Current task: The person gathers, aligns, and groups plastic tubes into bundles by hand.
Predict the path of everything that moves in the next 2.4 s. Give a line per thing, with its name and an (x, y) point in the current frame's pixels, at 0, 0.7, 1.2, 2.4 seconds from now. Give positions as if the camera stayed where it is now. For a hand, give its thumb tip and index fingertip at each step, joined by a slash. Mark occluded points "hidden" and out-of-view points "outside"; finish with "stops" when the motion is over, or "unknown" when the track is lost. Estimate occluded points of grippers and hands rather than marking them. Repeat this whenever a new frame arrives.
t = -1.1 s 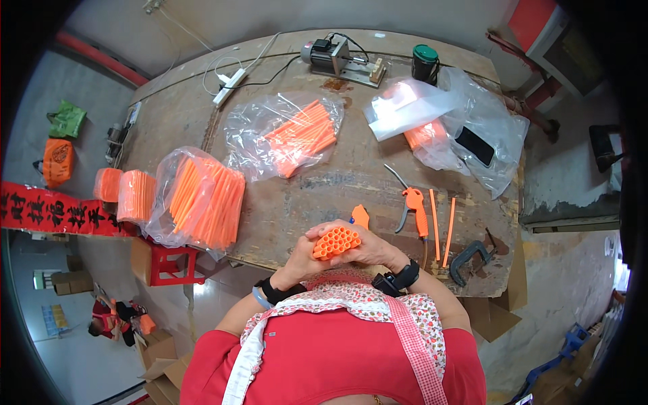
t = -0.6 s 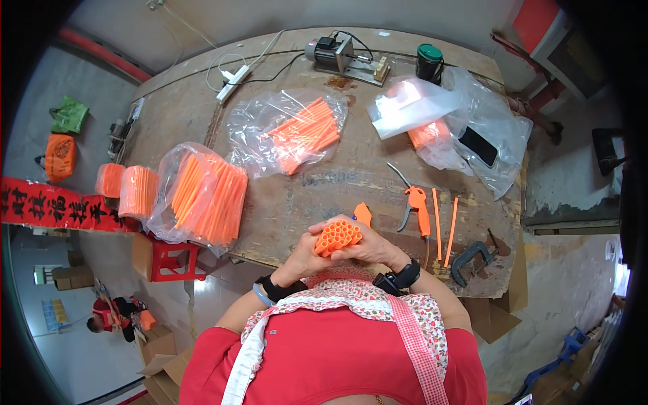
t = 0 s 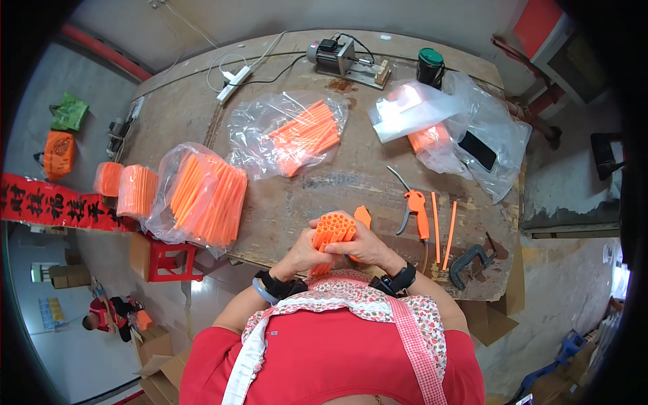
bundle of orange plastic tubes: (329, 240) (307, 267) (321, 225) (321, 241)
left hand: (334, 257)/(340, 238) (324, 255)/(334, 255) (333, 227)/(338, 197) (329, 251)/(319, 229)
right hand: (327, 249)/(321, 222) (342, 246)/(329, 234) (320, 269)/(318, 255) (319, 262)/(308, 223)

